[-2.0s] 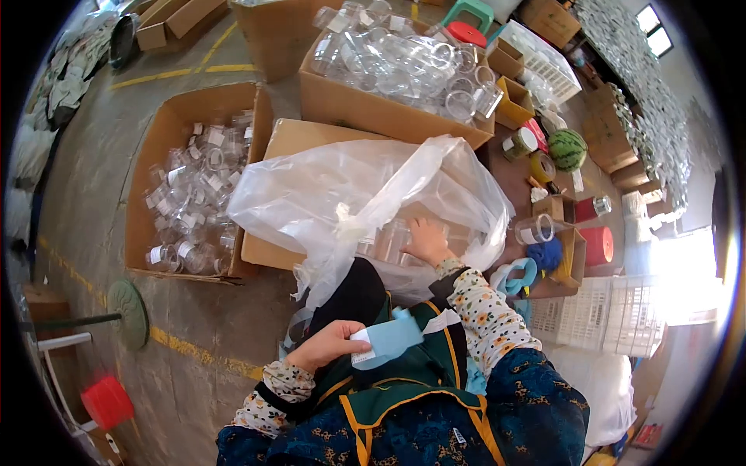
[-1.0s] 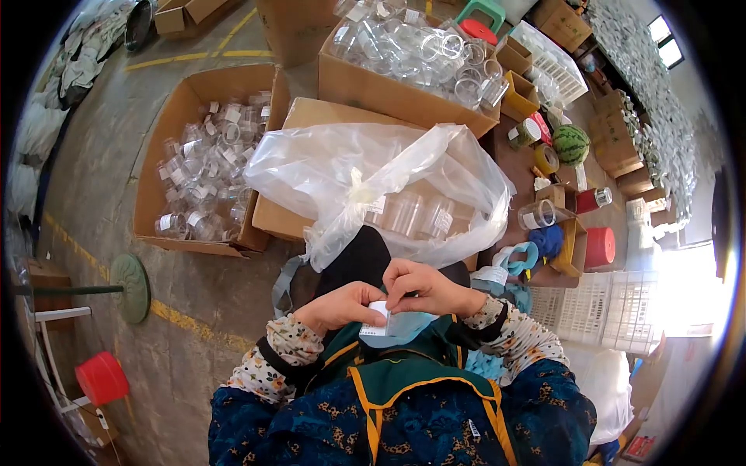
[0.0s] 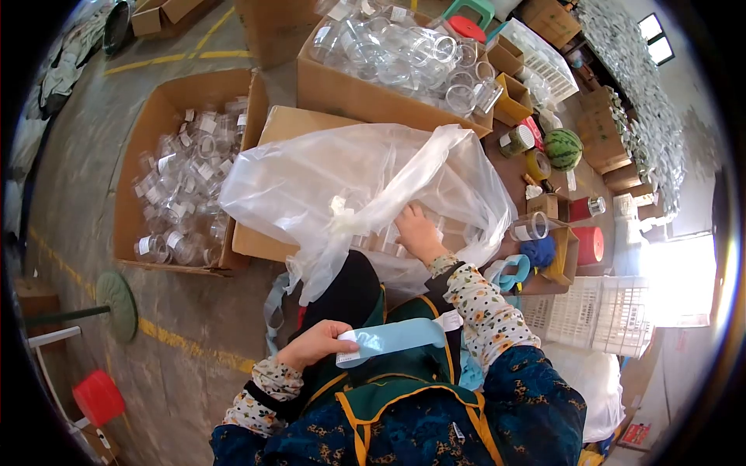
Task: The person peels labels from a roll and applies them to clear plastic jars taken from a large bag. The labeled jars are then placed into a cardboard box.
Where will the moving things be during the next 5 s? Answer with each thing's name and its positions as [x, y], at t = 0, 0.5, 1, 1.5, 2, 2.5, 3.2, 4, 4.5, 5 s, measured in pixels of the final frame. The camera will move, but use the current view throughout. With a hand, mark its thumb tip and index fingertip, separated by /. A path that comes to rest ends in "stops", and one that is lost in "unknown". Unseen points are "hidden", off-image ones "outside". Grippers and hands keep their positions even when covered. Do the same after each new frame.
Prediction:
blue-backed label strip: [387, 340] [386, 340] [360, 345] [369, 353] [363, 347] [266, 252] [305, 217] [262, 234] [252, 232] [270, 218]
large translucent plastic bag: [371, 200] [371, 200] [371, 200] [371, 200] [371, 200] [369, 195] [413, 201] [387, 203] [369, 207] [370, 194]
clear plastic jar: [429, 233] [399, 236] [305, 158] hidden hidden hidden hidden hidden hidden hidden
clear plastic jar: [394, 233] [391, 237] [389, 240] [387, 244] [398, 242] [129, 111] hidden hidden hidden hidden
clear plastic jar: [365, 233] hidden hidden hidden hidden [374, 249] hidden hidden hidden hidden
clear plastic jar: hidden hidden hidden hidden hidden hidden hidden hidden [300, 203] [406, 210]
left hand: [357, 344]/[361, 343] [363, 344]/[363, 346] [355, 348]/[358, 348] [346, 353]/[353, 350] [340, 343]/[345, 344] [239, 226]/[229, 205] [295, 181]/[305, 179] [326, 273]/[338, 261] [277, 210]/[271, 198] [289, 190]/[279, 179]
right hand: [400, 232]/[390, 211] [408, 236]/[404, 220] [342, 195]/[340, 183] [371, 216]/[374, 215] [407, 242]/[406, 241] [374, 256]/[367, 253] [349, 207]/[346, 188] [296, 193]/[297, 177] [300, 217]/[297, 184] [410, 214]/[398, 213]

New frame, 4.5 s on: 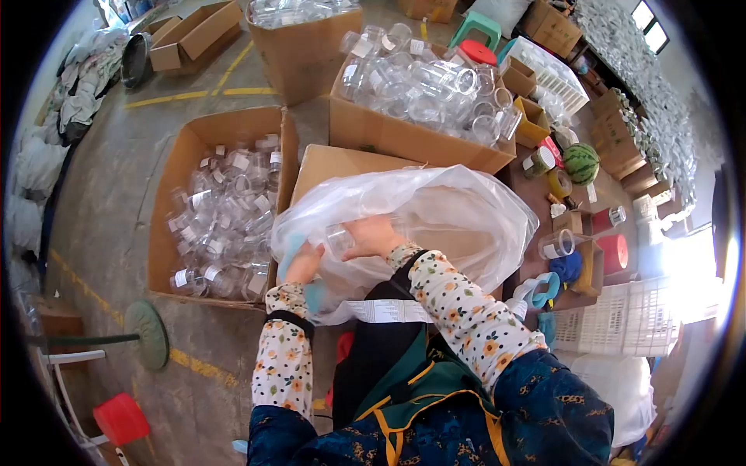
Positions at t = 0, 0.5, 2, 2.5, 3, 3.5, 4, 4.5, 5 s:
blue-backed label strip: [298, 268] [318, 255] [464, 310] [483, 403] [463, 399] [449, 395] [440, 355] [431, 369] [449, 387]
clear plastic jar: [347, 240] [445, 241] [457, 257] [457, 257] [457, 257] [457, 257] [457, 257] [456, 255] [463, 252]
left hand: [323, 246]/[315, 235] [335, 228]/[323, 217] [454, 315]/[457, 304] [465, 355]/[466, 352] [452, 396]/[450, 389] [432, 392]/[438, 387] [405, 365]/[406, 362] [416, 370]/[417, 368] [443, 380]/[434, 369]
right hand: [350, 253]/[344, 222] [450, 244]/[439, 244] [458, 333]/[461, 283] [469, 386]/[470, 349] [481, 383]/[477, 375] [460, 390]/[463, 385] [469, 255]/[460, 248] [464, 264]/[456, 254] [456, 378]/[440, 349]

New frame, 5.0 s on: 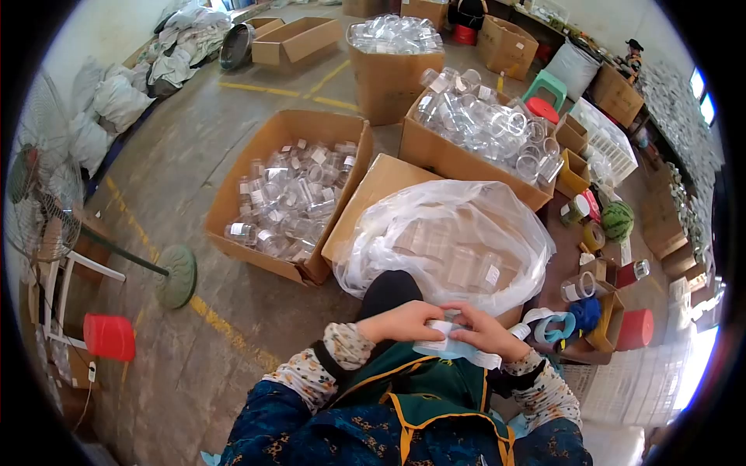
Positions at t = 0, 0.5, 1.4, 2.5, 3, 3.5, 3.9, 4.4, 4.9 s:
blue-backed label strip: [445, 344] [426, 353] [408, 326] [408, 329] [420, 323] [433, 355] [422, 325] [413, 317] [406, 317]
clear plastic jar: [490, 271] [490, 271] [490, 271] [328, 148] hidden hidden hidden hidden hidden
clear plastic jar: [462, 267] [462, 267] [460, 269] [348, 168] hidden hidden hidden hidden hidden
left hand: [441, 332]/[437, 324] [430, 346]/[439, 344] [407, 321]/[408, 324] [407, 325]/[410, 326] [401, 318]/[406, 319] [422, 344]/[435, 344] [404, 319]/[410, 321] [401, 318]/[405, 320] [397, 315]/[401, 319]
right hand: [454, 334]/[446, 303] [443, 347]/[436, 335] [462, 263]/[456, 255] [394, 166]/[392, 144] [436, 314]/[423, 300] [439, 344]/[435, 337] [478, 235]/[477, 226] [437, 234]/[431, 221] [440, 226]/[443, 217]

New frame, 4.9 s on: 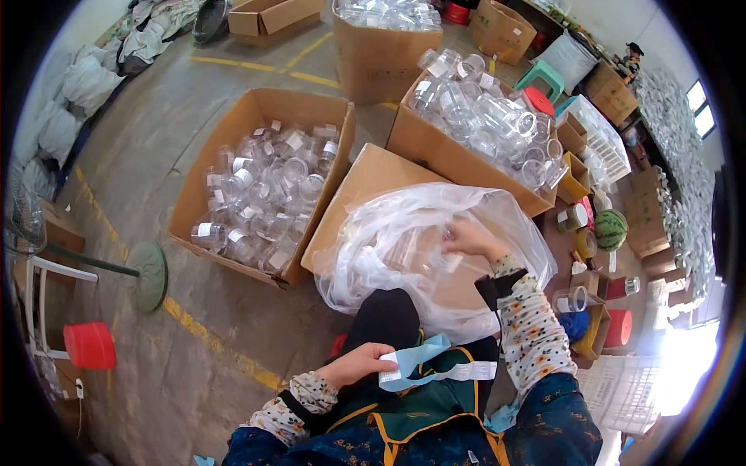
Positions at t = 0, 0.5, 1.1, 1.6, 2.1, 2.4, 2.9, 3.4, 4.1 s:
blue-backed label strip: [408, 363] [399, 366] [427, 368] [448, 374] [438, 407] [429, 381] [420, 377] [417, 372] [413, 370]
clear plastic jar: [403, 249] [404, 248] [466, 292] [477, 312] [477, 312] [477, 312] [465, 298] [462, 282] [465, 278]
left hand: [398, 363]/[402, 365] [389, 366]/[393, 366] [429, 366]/[425, 364] [438, 374]/[434, 369] [434, 399]/[444, 392] [410, 378]/[413, 375] [403, 373]/[403, 372] stops
right hand: [444, 249]/[447, 236] [410, 228]/[416, 226] [466, 279]/[468, 269] [474, 358]/[466, 342] [443, 398]/[443, 392] [528, 325]/[532, 321] [467, 289]/[462, 283] [468, 288]/[460, 266] [470, 282]/[463, 252]

